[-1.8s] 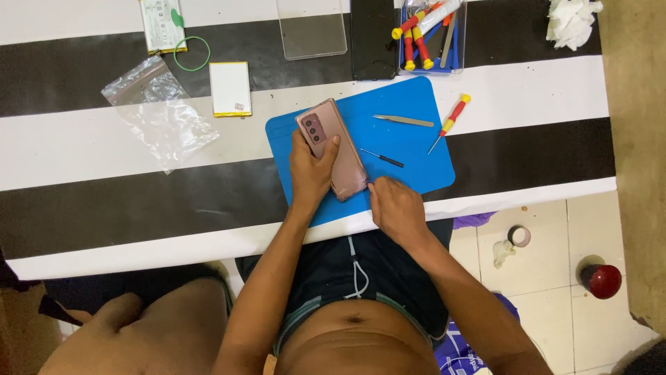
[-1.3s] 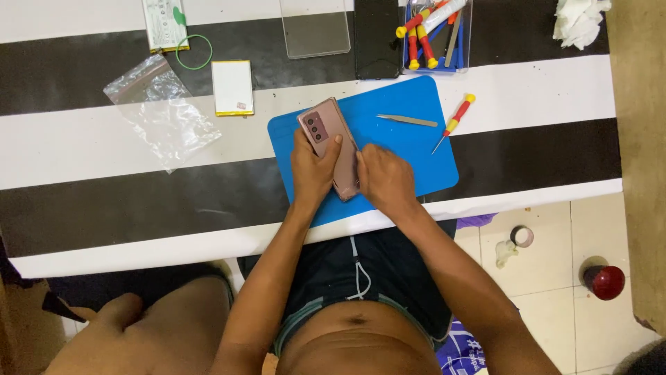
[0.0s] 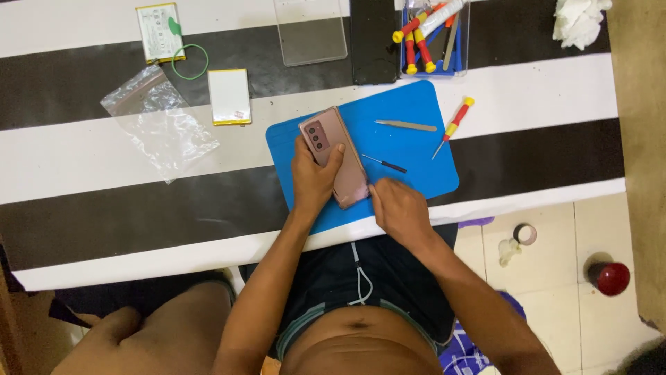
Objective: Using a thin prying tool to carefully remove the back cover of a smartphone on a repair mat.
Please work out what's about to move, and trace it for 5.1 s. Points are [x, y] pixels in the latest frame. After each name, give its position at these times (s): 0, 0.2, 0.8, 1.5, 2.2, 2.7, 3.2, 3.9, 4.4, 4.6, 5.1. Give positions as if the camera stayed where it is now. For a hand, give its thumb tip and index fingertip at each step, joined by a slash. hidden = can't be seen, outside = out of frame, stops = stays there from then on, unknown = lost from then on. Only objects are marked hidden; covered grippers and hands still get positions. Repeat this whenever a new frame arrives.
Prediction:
blue plastic prying pick: [369, 187] hidden hidden hidden hidden hidden hidden hidden [370, 177] [373, 177] [370, 170]
left hand: [341, 141]/[322, 140] [339, 143]/[321, 141] [340, 142]/[322, 145] [343, 141]/[322, 143] [342, 147]/[325, 144] [350, 187]/[324, 121] [350, 188]/[318, 119] [340, 152]/[322, 125] [341, 151]/[319, 140] [343, 146]/[320, 131] [346, 144]/[325, 133]
right hand: [369, 187]/[381, 205] [349, 149]/[362, 162] [355, 157]/[366, 173] [359, 160]/[367, 175] [356, 149]/[365, 160] [359, 142]/[368, 155] [359, 139]/[367, 152] [358, 142]/[366, 154] [374, 171]/[375, 179] [383, 174]/[380, 168] [392, 178]/[381, 166]

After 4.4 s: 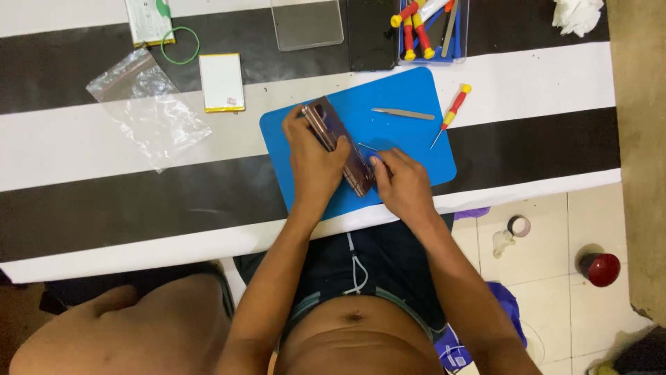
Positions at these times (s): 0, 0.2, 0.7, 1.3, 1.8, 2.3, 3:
blue plastic prying pick: [367, 162] [371, 163] [368, 155] stops
right hand: [372, 157]/[373, 165] [381, 159]/[378, 153] [390, 163]/[379, 152] [374, 162]/[372, 161] [390, 85]/[391, 86] [542, 145]/[544, 148] [652, 212]/[653, 212]

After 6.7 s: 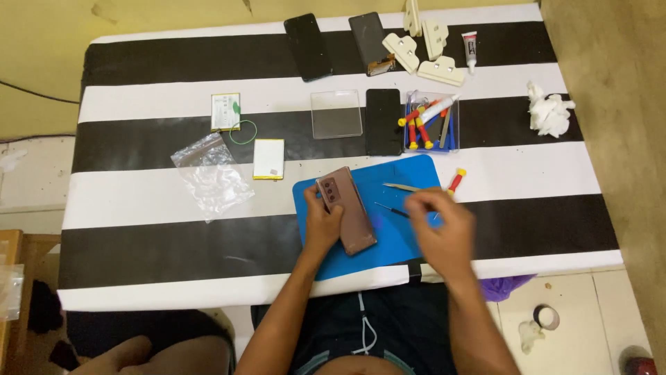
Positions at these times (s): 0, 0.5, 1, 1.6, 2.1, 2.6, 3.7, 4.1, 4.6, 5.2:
small black screwdriver: [393, 210] [393, 210] [393, 210] [393, 210] [384, 215] [389, 202] [371, 183] [370, 182] [378, 189] [378, 194]
left hand: [338, 208]/[325, 192] [339, 194]/[344, 164] [345, 191]/[349, 172] [340, 194]/[347, 171] [336, 186]/[346, 164] [363, 186]/[355, 169] [362, 183]/[351, 169] [360, 185]/[350, 171] [358, 183]/[351, 167] [324, 171]/[353, 167]
right hand: [412, 206]/[409, 204] [379, 210]/[378, 207] [379, 210]/[376, 208] [381, 210]/[375, 209] [389, 217]/[387, 214] [394, 205]/[392, 205] [374, 186]/[370, 185] [375, 178]/[370, 185] [379, 190]/[374, 192] [379, 192]/[374, 196]

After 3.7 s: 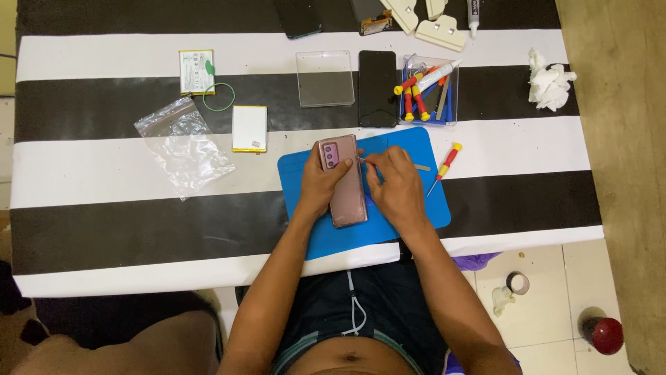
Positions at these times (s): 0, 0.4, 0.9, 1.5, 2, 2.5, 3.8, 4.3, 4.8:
blue plastic prying pick: [369, 200] [369, 200] [369, 200] [369, 200] [369, 200] [369, 200] [375, 188] [357, 157] [357, 161]
small black screwdriver: [375, 164] [374, 162] [381, 169] [380, 174] [381, 177] [383, 185] hidden [409, 185] [409, 185]
left hand: [358, 159]/[346, 144] [355, 162]/[343, 145] [353, 159]/[345, 141] [316, 145]/[347, 141] [313, 142]/[351, 144] [339, 154]/[345, 142] [322, 151]/[339, 144] [331, 149]/[338, 147] [337, 147]/[342, 145]
right hand: [371, 163]/[366, 162] [372, 155]/[367, 162] [375, 166]/[370, 169] [375, 169]/[369, 173] [372, 178]/[368, 179] [373, 182]/[369, 185] [374, 192]/[376, 184] [362, 154]/[365, 149] [361, 158]/[362, 160]

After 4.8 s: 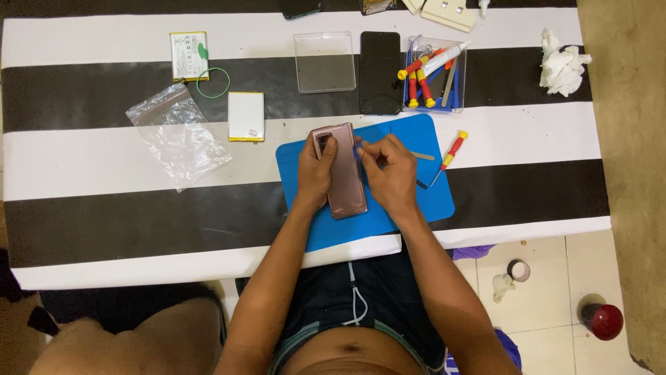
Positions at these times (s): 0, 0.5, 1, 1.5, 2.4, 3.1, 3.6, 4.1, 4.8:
rose-gold smartphone: [340, 171] [339, 171] [339, 171] [340, 171] [335, 167] [333, 161] stops
blue plastic prying pick: [358, 151] [364, 188] [367, 202] [370, 212] [370, 210] [362, 206] [354, 212] stops
left hand: [337, 136]/[343, 133] [332, 137]/[339, 132] [335, 137]/[340, 133] [334, 137]/[340, 133] [325, 129]/[331, 131] [310, 130]/[319, 126] stops
right hand: [362, 148]/[363, 149] [365, 183]/[365, 190] [371, 198]/[367, 206] [375, 209]/[372, 216] [375, 206]/[379, 212] [369, 205]/[374, 214] [360, 209]/[365, 214] [360, 207]/[364, 211] [352, 210]/[358, 214]

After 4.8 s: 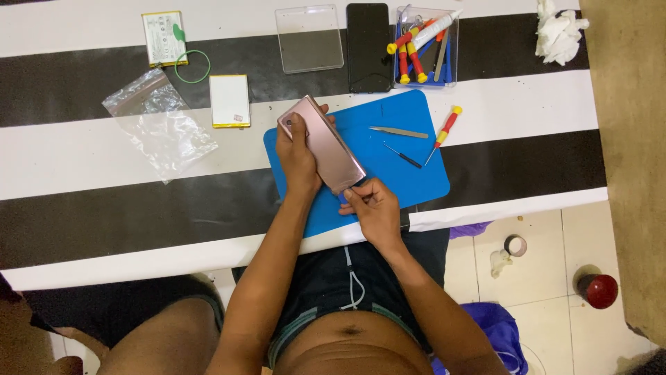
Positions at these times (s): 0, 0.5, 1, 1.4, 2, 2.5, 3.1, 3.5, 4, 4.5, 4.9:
rose-gold smartphone: [322, 144] [316, 142] [312, 142] [330, 158] [335, 160] [334, 163] [336, 162] stops
blue plastic prying pick: [343, 197] [341, 190] [341, 190] [378, 206] [350, 113] [340, 110] [321, 114] [319, 116] [315, 118] [312, 121] hidden
left hand: [295, 112]/[306, 107] [282, 114]/[295, 110] [276, 116]/[291, 113] [322, 118]/[326, 119] [339, 135]/[328, 122] [346, 131]/[342, 123] [345, 133]/[334, 130] [342, 133]/[331, 129] [341, 136]/[334, 118] [341, 137]/[333, 116] [342, 133]/[332, 108]
right hand: [346, 193]/[352, 197] [348, 187]/[351, 190] [347, 186]/[350, 188] [380, 200]/[383, 194] [354, 107]/[355, 102] [340, 104]/[336, 97] [316, 108]/[314, 110] [315, 104]/[315, 108] [308, 106]/[309, 111] stops

